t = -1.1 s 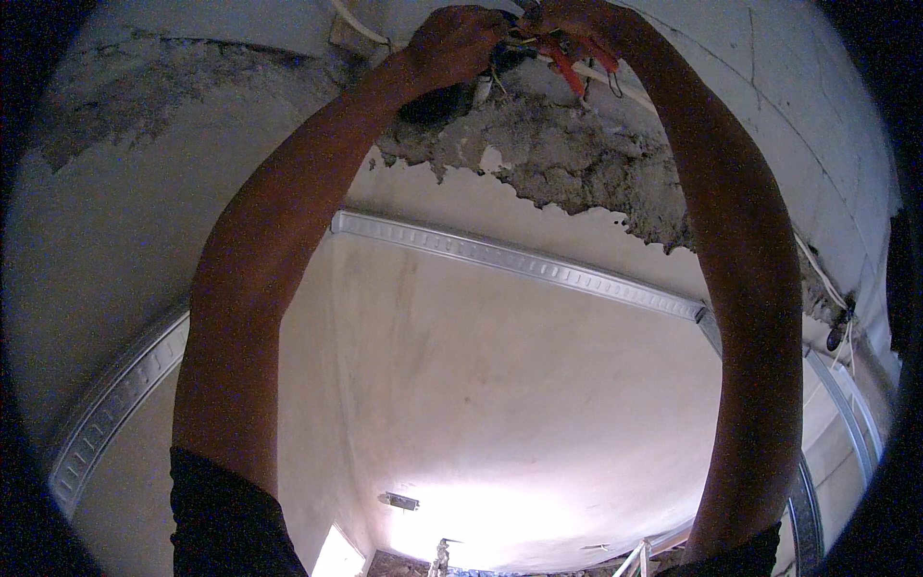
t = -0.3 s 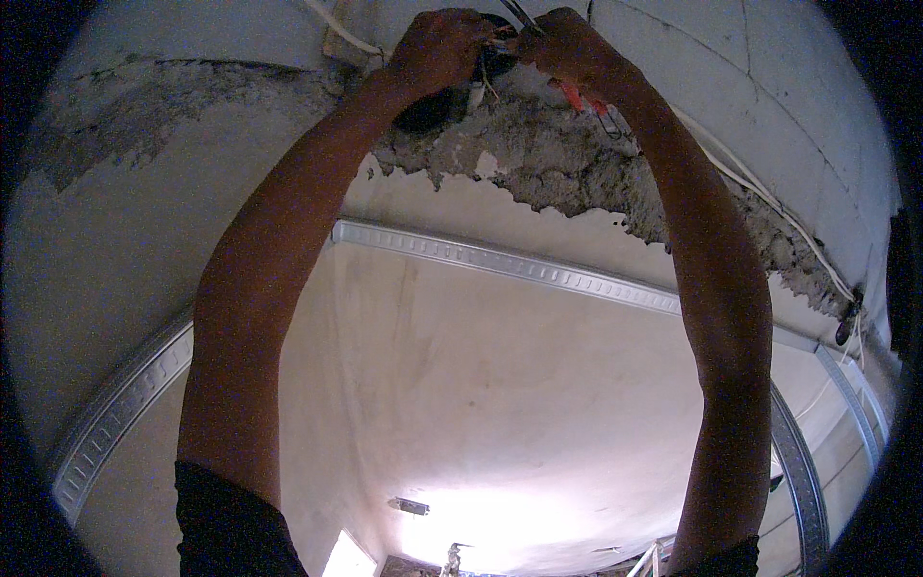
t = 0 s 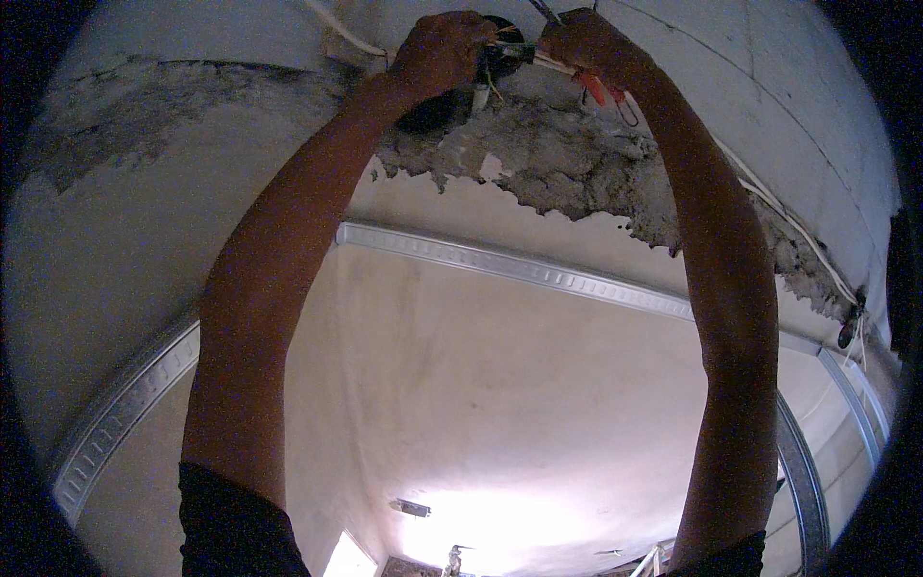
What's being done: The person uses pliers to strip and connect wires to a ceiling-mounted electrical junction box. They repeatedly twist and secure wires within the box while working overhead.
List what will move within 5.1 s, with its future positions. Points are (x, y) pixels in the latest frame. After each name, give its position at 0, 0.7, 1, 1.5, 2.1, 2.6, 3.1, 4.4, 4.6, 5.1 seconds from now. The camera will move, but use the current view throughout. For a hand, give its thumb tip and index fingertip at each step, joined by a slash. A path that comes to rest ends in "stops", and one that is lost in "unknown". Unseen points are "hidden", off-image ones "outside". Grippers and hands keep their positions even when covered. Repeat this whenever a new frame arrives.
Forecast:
red-handled pliers: (581, 63) (572, 67) (557, 76) (565, 72) (561, 79) stops
left hand: (473, 43)/(493, 32) (472, 63)/(499, 39) (473, 72)/(501, 49) (479, 61)/(482, 49) (491, 74)/(496, 74) (467, 81)/(473, 71) (479, 78)/(493, 58) (472, 61)/(467, 53) (493, 55)/(472, 56) (477, 55)/(461, 49)
right hand: (548, 53)/(568, 61) (529, 37)/(546, 39) (517, 43)/(532, 46) (523, 44)/(536, 53) (523, 50)/(535, 65) (513, 58)/(531, 64) (515, 56)/(540, 72) (517, 50)/(535, 64) (515, 53)/(535, 70) (506, 54)/(525, 59)

